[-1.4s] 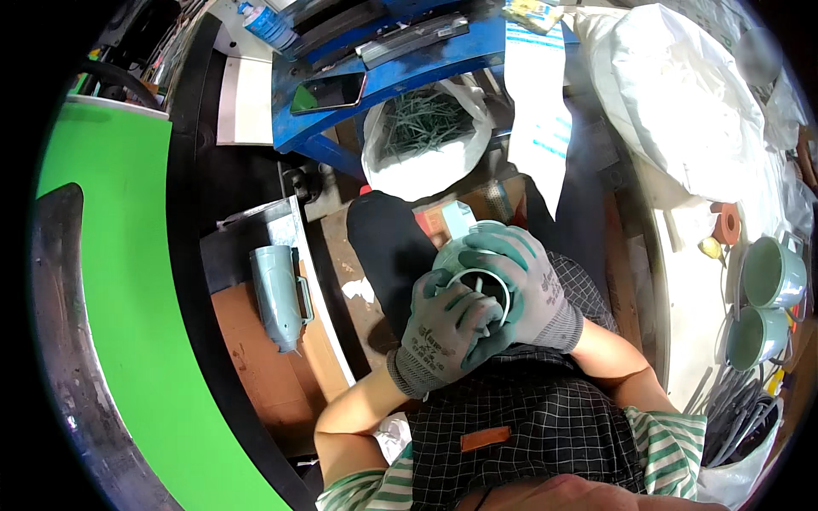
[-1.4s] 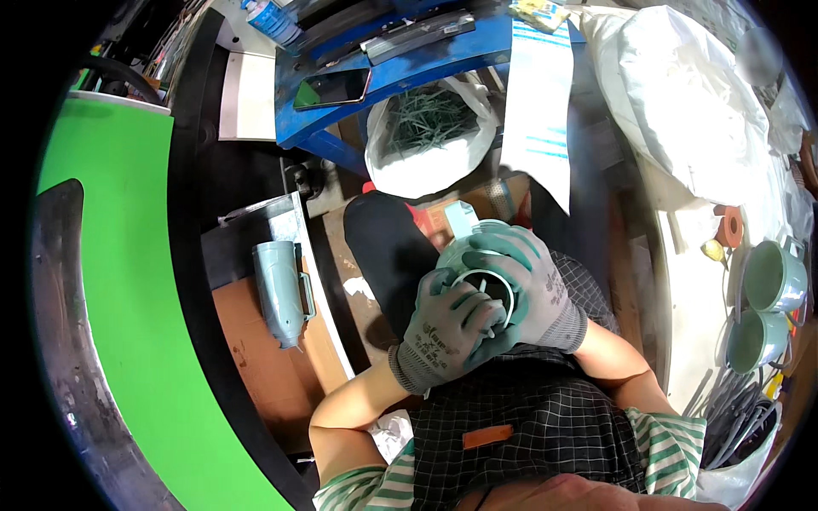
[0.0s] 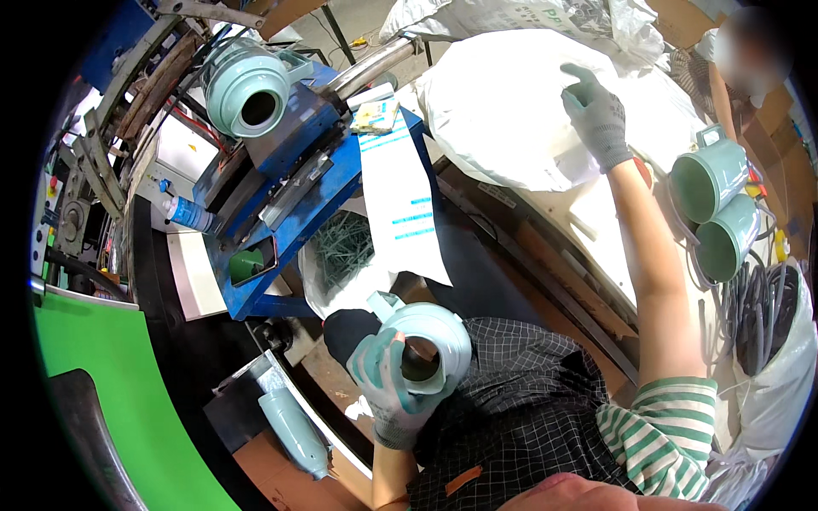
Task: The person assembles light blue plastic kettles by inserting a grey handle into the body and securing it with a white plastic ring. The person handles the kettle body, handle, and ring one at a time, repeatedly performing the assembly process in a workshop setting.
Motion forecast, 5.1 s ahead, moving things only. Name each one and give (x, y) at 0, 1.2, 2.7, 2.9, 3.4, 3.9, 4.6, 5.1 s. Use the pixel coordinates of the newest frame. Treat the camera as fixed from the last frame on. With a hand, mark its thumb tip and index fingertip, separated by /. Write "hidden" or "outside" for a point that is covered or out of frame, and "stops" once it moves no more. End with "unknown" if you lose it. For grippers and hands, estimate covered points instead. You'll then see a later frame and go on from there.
light blue kettle body: (423, 342) (400, 343) (417, 347) (417, 347) (417, 347) (426, 338) (423, 350) (501, 152)
light blue kettle body: (247, 89) (247, 89) (247, 89) (247, 89) (247, 89) hidden hidden (217, 102)
white label backing strip: (401, 198) (401, 198) (403, 201) (397, 182) (401, 195) stops
blue and white sticker: hidden hidden (408, 232) (420, 203) (340, 281) (363, 301) (392, 326) hidden
left hand: (441, 365)/(396, 332) (427, 387)/(403, 369) (396, 241)/(386, 217) (415, 211)/(408, 196) (353, 287)/(350, 288) (434, 370)/(427, 359) (375, 359)/(337, 356) (312, 140)/(273, 121)
right hand: (563, 93)/(561, 74) (438, 395)/(419, 378) (432, 216)/(422, 214) (432, 212)/(424, 207) (499, 228)/(479, 237) (536, 378)/(525, 315) (546, 376)/(527, 310) (631, 243)/(616, 204)

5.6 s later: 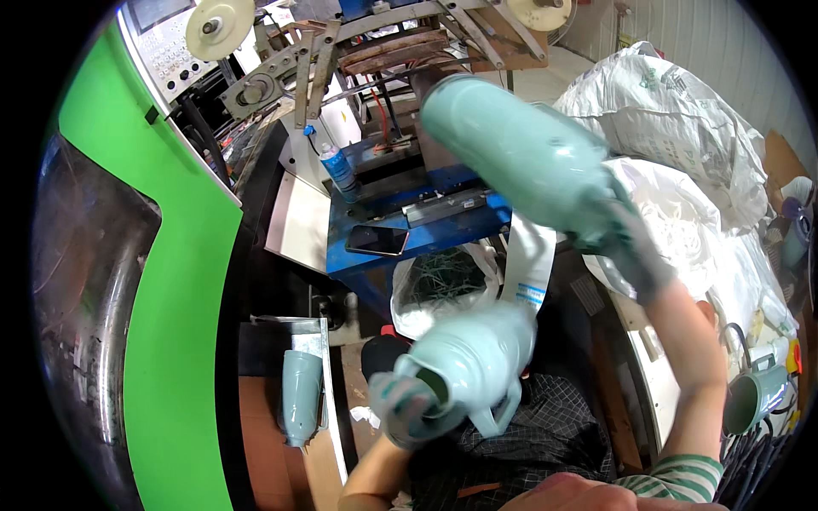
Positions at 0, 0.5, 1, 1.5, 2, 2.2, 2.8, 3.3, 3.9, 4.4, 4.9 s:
light blue kettle body: (524, 151) (478, 102) (462, 103) stops
light blue kettle body: (467, 362) (504, 387) (528, 387) (526, 369) (496, 383) (512, 392) (469, 395) (478, 380) (500, 386) (739, 291) (741, 334)
light blue kettle body: hidden hidden hidden hidden hidden hidden (316, 469) (316, 469) (316, 469) (316, 469) (299, 486)
grey curved handle: hidden hidden (741, 341) (509, 394) (426, 257) (462, 287) (552, 359) (466, 302) (431, 359) hidden hidden
left hand: (468, 397)/(442, 391) (481, 435)/(477, 427) (492, 423)/(482, 413) (466, 355)/(458, 325) (392, 308)/(410, 313) (433, 313)/(449, 324) (505, 425)/(512, 377) (407, 359)/(409, 349) (473, 440)/(463, 394) (401, 366)/(384, 353) (306, 448)/(300, 448)
right hand: (586, 199)/(590, 172) (502, 123)/(486, 121) (716, 363)/(730, 361) (591, 373)/(590, 353) (528, 430)/(531, 366) (546, 436)/(553, 366) (539, 421)/(537, 381) (512, 348)/(500, 306) (509, 379)/(505, 321) (690, 340)/(697, 322) (706, 318)/(708, 303)

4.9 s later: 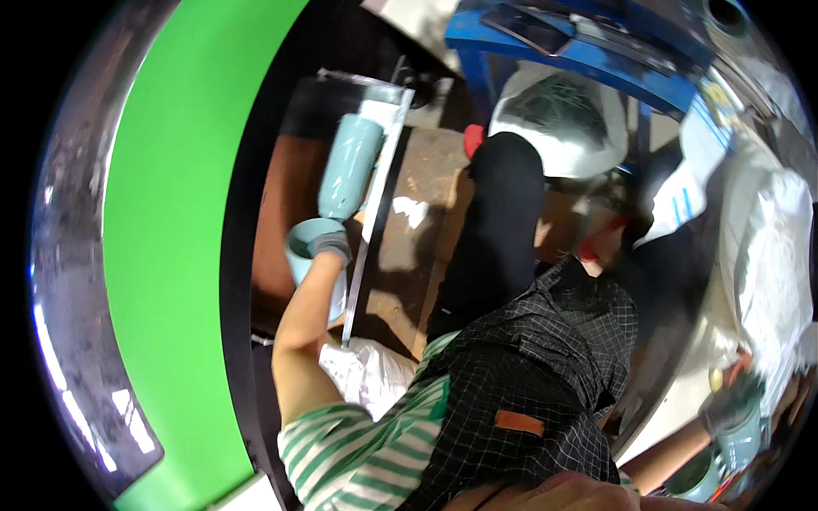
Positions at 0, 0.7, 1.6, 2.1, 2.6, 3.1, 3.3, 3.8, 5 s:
light blue kettle body: (316, 266) (630, 249) (578, 268) (590, 172) (582, 270) (573, 251) (581, 246) (569, 209) (552, 259)
left hand: (340, 225)/(334, 223) (510, 212)/(488, 162) (551, 335)/(567, 314) (585, 253)/(600, 190) (590, 335)/(629, 243) (587, 292)/(619, 236) (605, 290)/(630, 210) (583, 265)/(579, 236) (589, 249)/(608, 237)
right hand: (740, 379)/(750, 370) (722, 324)/(727, 288) (555, 324)/(581, 259) (578, 220)/(600, 161) (698, 289)/(708, 270) (801, 265)/(799, 276) (703, 236)/(713, 215) (565, 293)/(584, 247) (704, 247)/(706, 240)

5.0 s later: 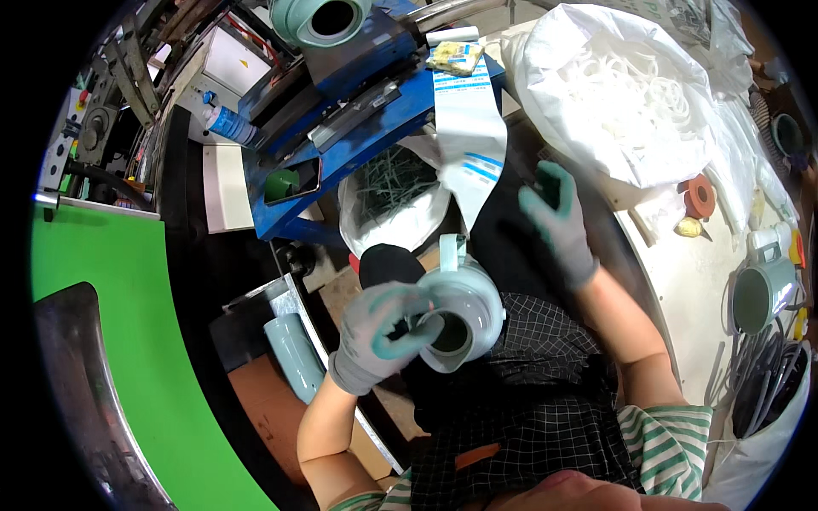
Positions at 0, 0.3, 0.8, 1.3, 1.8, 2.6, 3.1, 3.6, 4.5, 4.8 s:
light blue kettle body: (320, 18) (320, 18) (320, 18) (320, 18) (320, 18) (320, 18) (320, 18) (346, 131) (475, 326) (482, 323)
light blue kettle body: (458, 313) (455, 312) (455, 312) (455, 312) (461, 287) (468, 297) (525, 228) (585, 21) outside outside
white label backing strip: (469, 138) (474, 142) (501, 127) (479, 144) stops
blue and white sticker: hidden (483, 187) (514, 164) (408, 263) (385, 297) (420, 285) hidden hidden hidden hidden
left hand: (427, 316)/(425, 299) (412, 223)/(410, 198) (489, 176)/(485, 152) (432, 277)/(426, 271) (389, 306)/(397, 302) (401, 309)/(389, 303) (384, 147)/(354, 115) (408, 271)/(388, 254) (454, 381)/(443, 374) (475, 367)/(464, 358)
right hand: (521, 195)/(528, 179) (485, 164)/(476, 153) (505, 169)/(503, 148) (554, 288)/(532, 286) (547, 374)/(564, 288) (542, 379)/(565, 306) (627, 338)/(635, 244) (695, 136)/(691, 79) (584, 183)/(593, 144) (751, 307)/(762, 323)

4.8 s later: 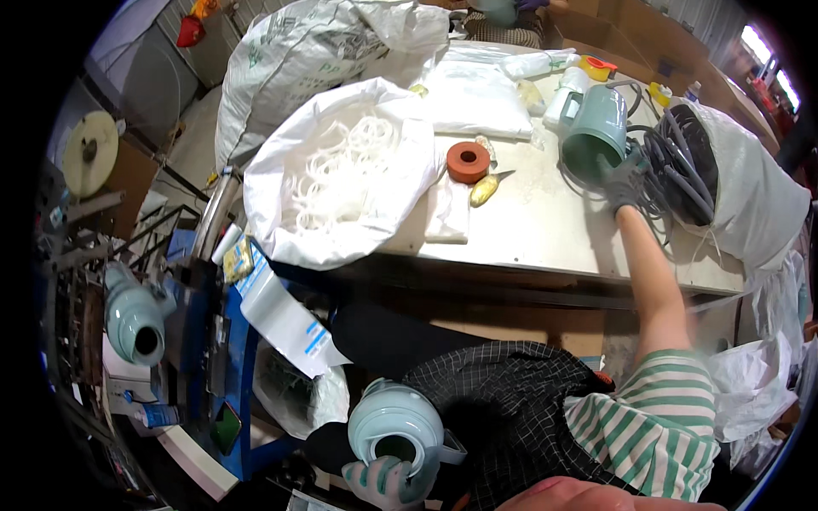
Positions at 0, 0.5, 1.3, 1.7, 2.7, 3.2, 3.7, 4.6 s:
light blue kettle body: (395, 428) (404, 419) (393, 424) (393, 424) (404, 412) (421, 397) (419, 441) (343, 482)
light blue kettle body: (594, 135) (511, 65) (460, 80) stops
grey curved handle: hidden hidden (508, 146) (352, 450) (346, 397) (256, 376) (274, 402) (253, 456)
left hand: (423, 456)/(402, 460) (418, 443)/(411, 441) (412, 473)/(379, 467) (340, 452)/(329, 461) (428, 473)/(404, 463) (317, 432)/(321, 418) (313, 476)/(328, 476) outside/(273, 496)
right hand: (601, 155)/(625, 148) (540, 97)/(549, 85) (534, 170)/(536, 163) (405, 457)/(337, 423) (430, 412)/(405, 396) (393, 428)/(359, 387) (337, 387)/(311, 353) (374, 312)/(362, 295)

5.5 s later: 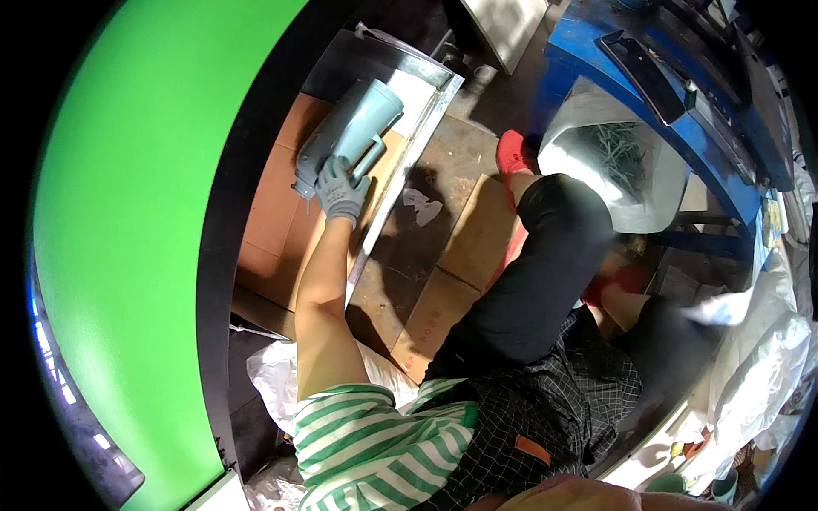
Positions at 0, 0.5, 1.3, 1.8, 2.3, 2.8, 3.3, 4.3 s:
light blue kettle body: (348, 135) (405, 142) (682, 396) (666, 378) (651, 379) (621, 369) (625, 372) (689, 423)
left hand: (365, 175)/(342, 158) (357, 171)/(341, 161) (621, 386)/(664, 358) (597, 375)/(607, 359) (574, 403)/(603, 385) (548, 397)/(569, 393) (548, 402)/(577, 396) (608, 404)/(667, 377)
right hand: (724, 462)/(735, 463) (693, 370)/(720, 345) (612, 394)/(679, 366) (599, 358)/(644, 326) (593, 392)/(632, 349) (576, 406)/(610, 360) (581, 410)/(611, 364) (746, 388)/(749, 387)

